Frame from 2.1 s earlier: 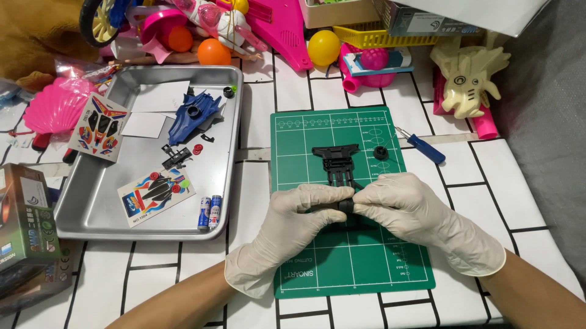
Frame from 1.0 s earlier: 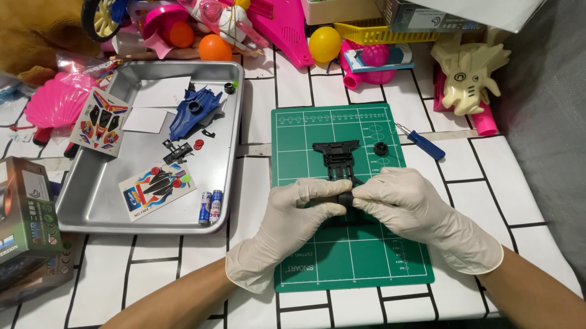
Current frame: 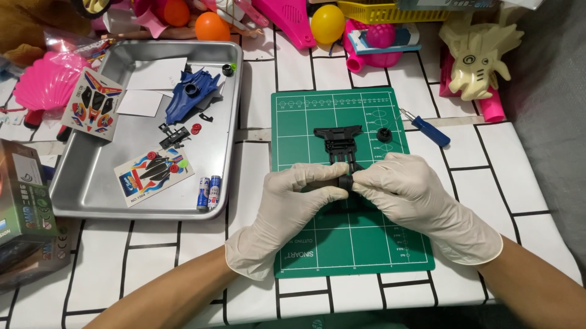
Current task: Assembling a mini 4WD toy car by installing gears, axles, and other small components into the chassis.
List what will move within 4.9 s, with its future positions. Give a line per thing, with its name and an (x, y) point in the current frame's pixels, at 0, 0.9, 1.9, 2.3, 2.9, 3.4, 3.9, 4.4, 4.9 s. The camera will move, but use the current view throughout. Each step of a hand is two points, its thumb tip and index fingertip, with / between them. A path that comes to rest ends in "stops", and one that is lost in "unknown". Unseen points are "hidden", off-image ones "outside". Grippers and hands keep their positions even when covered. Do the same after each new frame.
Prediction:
left hand: (350, 193)/(342, 163) (348, 194)/(342, 163) (349, 196)/(344, 167) (349, 193)/(344, 160) (348, 197)/(340, 174) (347, 199)/(339, 175) stops
right hand: (353, 178)/(348, 185) (351, 181)/(347, 187) (353, 184)/(343, 183) (353, 179)/(343, 181) (352, 184)/(345, 186) (351, 186)/(344, 191) (348, 185)/(342, 187) (347, 186)/(340, 191) (345, 186)/(343, 196)

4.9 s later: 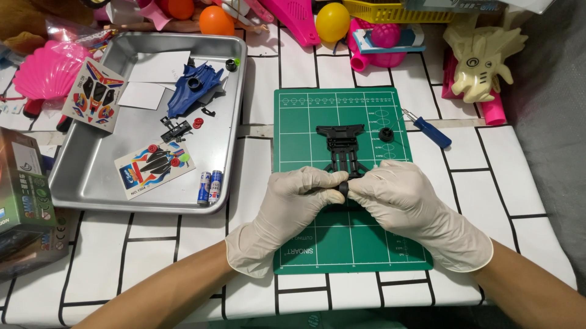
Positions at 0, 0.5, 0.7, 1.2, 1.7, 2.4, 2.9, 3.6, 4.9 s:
black wheel on metal axle: (343, 188) (342, 189) (343, 190) (346, 175) (377, 145) (398, 124) (394, 130) stops
left hand: (350, 199)/(343, 178) (349, 200)/(342, 178) (349, 200)/(342, 178) (354, 183)/(348, 159) (338, 174)/(342, 156) (332, 174)/(340, 159) (329, 171)/(338, 156) (259, 119)/(261, 114) (154, 133)/(156, 121)
right hand: (348, 184)/(346, 194) (346, 186)/(347, 194) (346, 189)/(346, 198) (354, 174)/(348, 178) (406, 139)/(407, 131) (414, 108)/(417, 108) (401, 122)/(403, 116) (423, 118)/(416, 115) (402, 131)/(393, 134)

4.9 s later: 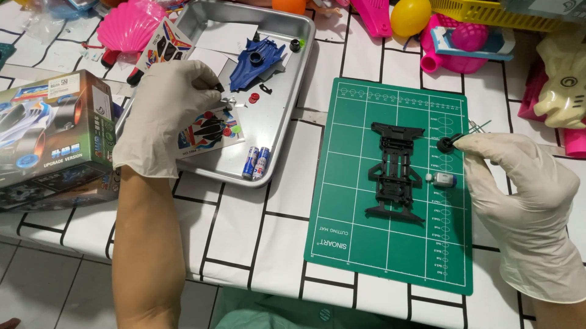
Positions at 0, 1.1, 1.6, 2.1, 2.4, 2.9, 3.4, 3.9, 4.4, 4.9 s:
small metal contact strip: hidden hidden (241, 80) (343, 131) (400, 169) (416, 177) (407, 182) (401, 182) hidden hidden
left hand: (214, 99)/(217, 88) (250, 107)/(251, 95) (240, 93)/(245, 80) (333, 128)/(341, 113) (382, 168)/(398, 157) (400, 177)/(415, 154) (386, 224)/(408, 157) stops
right hand: (474, 143)/(465, 145) (475, 144)/(465, 146) (473, 146)/(467, 146) (425, 170)/(434, 163) (405, 197)/(416, 172) (423, 179)/(430, 174) (408, 182)/(411, 180) (406, 183)/(403, 182) (408, 181)/(398, 183) (420, 180)/(402, 181)

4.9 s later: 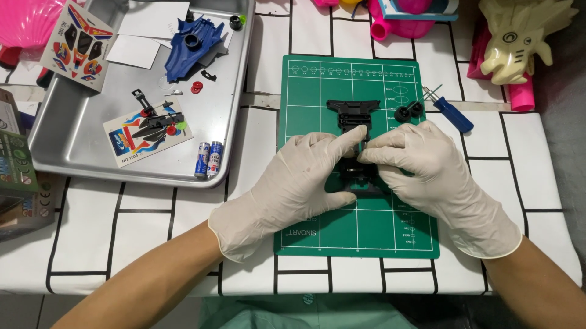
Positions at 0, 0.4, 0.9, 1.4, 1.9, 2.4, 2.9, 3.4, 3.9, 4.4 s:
small metal terminal clip: (174, 92) (174, 92) (174, 92) (174, 92) (174, 92) (174, 92) (177, 85) (253, 111) (360, 147) (363, 147)
left hand: (351, 203)/(364, 132) (350, 202)/(362, 131) (350, 203)/(364, 131) (350, 203)/(364, 132) (362, 201)/(361, 111) (158, 82)/(170, 55) (174, 93)/(180, 74) (238, 82)/(251, 63) (349, 151)/(352, 139) (357, 154)/(359, 141)
right hand: (378, 154)/(361, 158) (397, 155)/(362, 149) (394, 167)/(353, 164) (400, 167)/(359, 161) (410, 146)/(377, 147) (404, 139)/(378, 138) (414, 137)/(389, 133) (410, 124)/(395, 123) (361, 149)/(371, 137) (363, 151)/(366, 145)

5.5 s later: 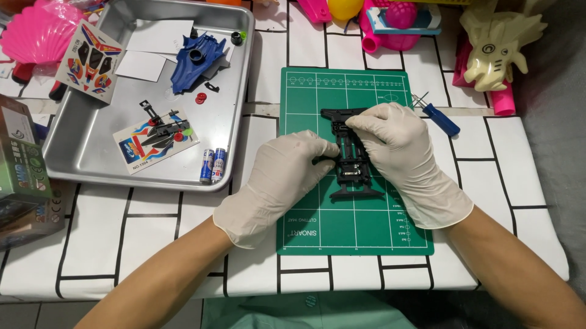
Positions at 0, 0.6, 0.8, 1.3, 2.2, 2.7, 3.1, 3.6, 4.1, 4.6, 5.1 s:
flat black slotted clip: (148, 109) (148, 109) (148, 109) (148, 109) (148, 109) (148, 109) (149, 110) (151, 112) (152, 114) (152, 102) (151, 88)
black plastic gear cover: (172, 128) (172, 128) (172, 128) (172, 128) (172, 128) (172, 128) (172, 128) (172, 128) (172, 128) (169, 121) (163, 105)
left hand: (327, 165)/(336, 152) (328, 154)/(332, 131) (328, 149)/(339, 114) (331, 152)/(344, 126) (333, 150)/(345, 119) (311, 128)/(325, 99) (227, 63)/(231, 43) (157, 107)/(147, 89) (159, 135)/(151, 113) (153, 118)/(159, 116) (139, 97)/(142, 98)
right hand: (355, 119)/(351, 124) (350, 121)/(346, 126) (352, 121)/(345, 125) (355, 126)/(348, 130) (362, 124)/(351, 128) (376, 125)/(361, 128) (386, 128)/(372, 128) (393, 128)/(377, 128) (389, 126)/(376, 127) stops

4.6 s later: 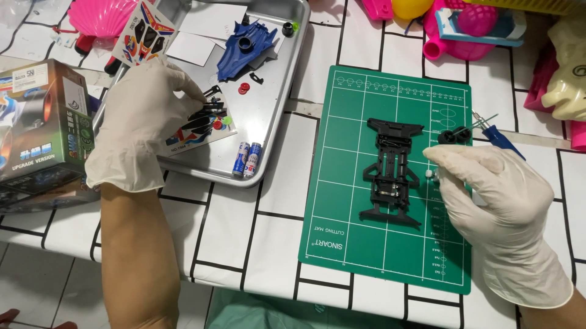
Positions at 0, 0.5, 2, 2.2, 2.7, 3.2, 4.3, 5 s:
blue car body shell: (245, 49) (245, 49) (231, 35) (243, 37) (242, 39) (253, 59) stops
flat black slotted clip: (197, 89) (198, 76) hidden hidden hidden hidden hidden (205, 89)
black plastic gear cover: (211, 110) (208, 94) stops
small curved black latch: (256, 78) (256, 78) (256, 78) (256, 78) (256, 78) hidden (246, 93) hidden
left hand: (196, 105)/(202, 103) (185, 83)/(188, 84) (206, 60)/(216, 30) (216, 57)/(223, 29) (220, 52)/(222, 24) (227, 106)/(226, 92) (242, 99)/(242, 97) (361, 185)/(405, 139)
right hand: (446, 153)/(432, 151) (445, 150)/(432, 150) (450, 154)/(432, 153) (447, 155)/(432, 154) (447, 155)/(429, 155) (446, 155)/(428, 155) (445, 160)/(429, 156) (389, 199)/(404, 183)

